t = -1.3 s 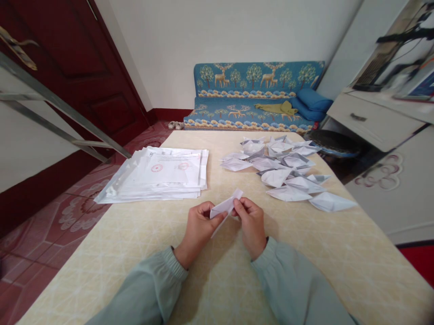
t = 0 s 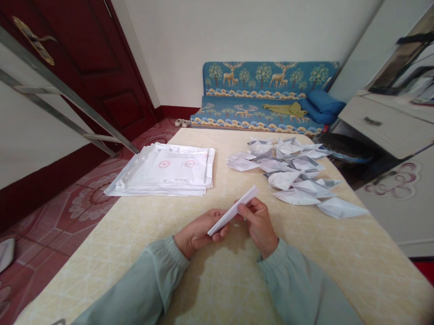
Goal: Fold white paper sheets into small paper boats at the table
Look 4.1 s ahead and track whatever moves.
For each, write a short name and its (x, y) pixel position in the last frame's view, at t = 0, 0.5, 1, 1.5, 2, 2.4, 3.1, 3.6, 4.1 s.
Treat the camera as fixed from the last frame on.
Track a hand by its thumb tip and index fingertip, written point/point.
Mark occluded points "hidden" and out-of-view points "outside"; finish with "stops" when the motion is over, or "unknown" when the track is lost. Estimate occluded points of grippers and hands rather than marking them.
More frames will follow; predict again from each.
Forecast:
partly folded white paper boat: (233, 211) (239, 204) (245, 203) stops
left hand: (234, 220)/(234, 226) (232, 213)/(231, 204) (232, 213)/(229, 213) (229, 210)/(229, 212) (232, 212)/(230, 212) (235, 221)/(234, 217) (235, 222)/(235, 219) (232, 220)/(229, 223) (232, 218)/(229, 220)
right hand: (238, 205)/(238, 206) (242, 201)/(245, 207) (250, 197)/(253, 204) (251, 197)/(255, 204) (251, 197)/(254, 204) stops

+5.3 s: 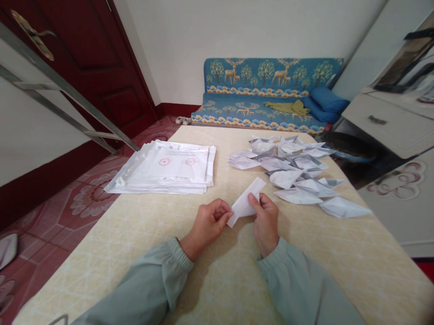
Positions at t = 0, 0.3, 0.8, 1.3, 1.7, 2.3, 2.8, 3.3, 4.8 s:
partly folded white paper boat: (245, 204) (243, 204) (244, 205) (246, 205) (246, 205) (244, 204) (243, 205) (243, 204) (235, 205)
left hand: (234, 214)/(230, 215) (234, 213)/(231, 211) (234, 218)/(232, 223) (232, 225)/(231, 234) (233, 224)/(230, 232) (236, 225)/(227, 231) (236, 225)/(228, 231) (236, 225)/(228, 231) (230, 208)/(222, 220)
right hand: (250, 196)/(252, 203) (248, 196)/(249, 204) (248, 196)/(249, 203) (251, 195)/(251, 202) (250, 195)/(251, 201) (248, 196)/(248, 202) (247, 196)/(247, 203) (247, 196)/(246, 202) (236, 203)/(237, 207)

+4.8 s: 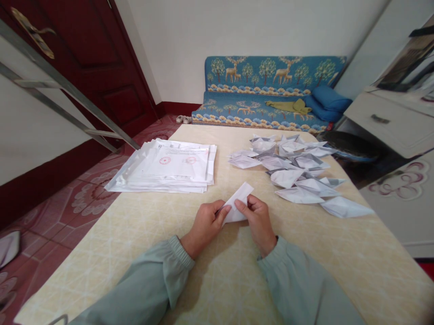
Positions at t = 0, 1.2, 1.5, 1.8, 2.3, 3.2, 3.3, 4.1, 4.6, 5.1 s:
partly folded white paper boat: (236, 204) (240, 213) (242, 214) (243, 216) (239, 207) (248, 207) (249, 207) (246, 208) (242, 209) (242, 209)
left hand: (230, 207)/(222, 219) (234, 211)/(227, 224) (235, 213)/(227, 225) (236, 214)/(226, 226) (232, 209)/(221, 222) (232, 210)/(222, 224) (232, 210)/(222, 223) (233, 212)/(222, 226) (235, 217)/(224, 226) (236, 218)/(225, 226)
right hand: (237, 202)/(237, 206) (233, 205)/(235, 202) (237, 203)/(239, 205) (241, 201)/(243, 203) (259, 189)/(252, 196) (254, 192)/(252, 197) (257, 191)/(254, 197) (253, 191)/(250, 197) (244, 195)/(242, 201) (242, 196)/(240, 202)

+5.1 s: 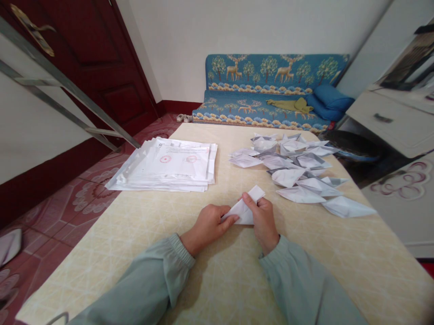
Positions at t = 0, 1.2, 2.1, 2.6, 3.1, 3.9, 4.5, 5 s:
left hand: (237, 217)/(226, 225) (237, 217)/(227, 225) (236, 215)/(226, 226) (235, 211)/(227, 224) (234, 211)/(224, 225) (230, 209)/(229, 213) (229, 212)/(225, 221) (228, 212)/(224, 223)
right hand: (243, 196)/(241, 201) (243, 196)/(241, 201) (243, 196)/(240, 202) (237, 201)/(238, 201) (258, 190)/(252, 195) (234, 202)/(232, 206) (238, 201)/(237, 208) (253, 194)/(251, 204)

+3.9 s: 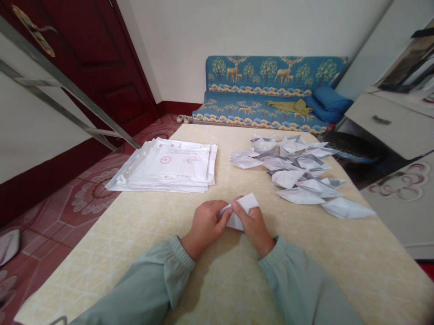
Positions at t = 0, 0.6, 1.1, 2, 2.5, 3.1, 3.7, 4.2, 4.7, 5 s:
partly folded white paper boat: (238, 211) (241, 212) (247, 209) (251, 208) (248, 206) (246, 206) (246, 206) (245, 204) (240, 206) (238, 209)
left hand: (231, 210)/(229, 214) (229, 213)/(225, 222) (228, 213)/(224, 223) (224, 209)/(224, 223) (225, 207)/(224, 221) (229, 209)/(226, 222) (230, 210)/(226, 222) (226, 203)/(224, 216) (226, 202)/(225, 202) (229, 205)/(229, 207)
right hand: (234, 203)/(232, 207) (239, 202)/(238, 209) (253, 195)/(251, 205) (260, 192)/(258, 201) (255, 192)/(253, 201) (251, 193)/(251, 201) (251, 193)/(250, 200) (246, 195)/(246, 199) (242, 199)/(244, 202) (237, 202)/(239, 206)

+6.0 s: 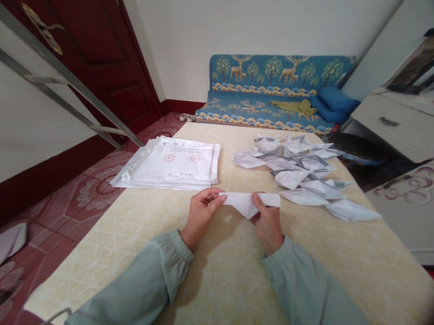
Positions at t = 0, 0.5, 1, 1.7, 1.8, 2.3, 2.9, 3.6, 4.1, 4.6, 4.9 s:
partly folded white paper boat: (248, 202) (241, 203) (236, 208) (232, 211) (232, 211) (225, 231) (223, 233) (224, 232) (220, 233) (225, 235) (225, 237)
left hand: (226, 197)/(223, 194) (222, 193)/(218, 191) (221, 193)/(219, 192) (224, 194)/(222, 196) (223, 193)/(221, 196) (232, 208)/(234, 211) (235, 212)/(234, 215) (229, 213)/(229, 212) (229, 203)/(230, 204) (231, 208)/(230, 207) (231, 210)/(228, 209)
right hand: (253, 195)/(254, 196) (241, 203)/(239, 202) (233, 212)/(229, 204) (230, 213)/(225, 204) (230, 214)/(224, 204) (241, 202)/(232, 196) (237, 208)/(237, 205) (234, 209)/(234, 209) (233, 207)/(232, 209) (231, 210)/(231, 214) (230, 212)/(231, 215)

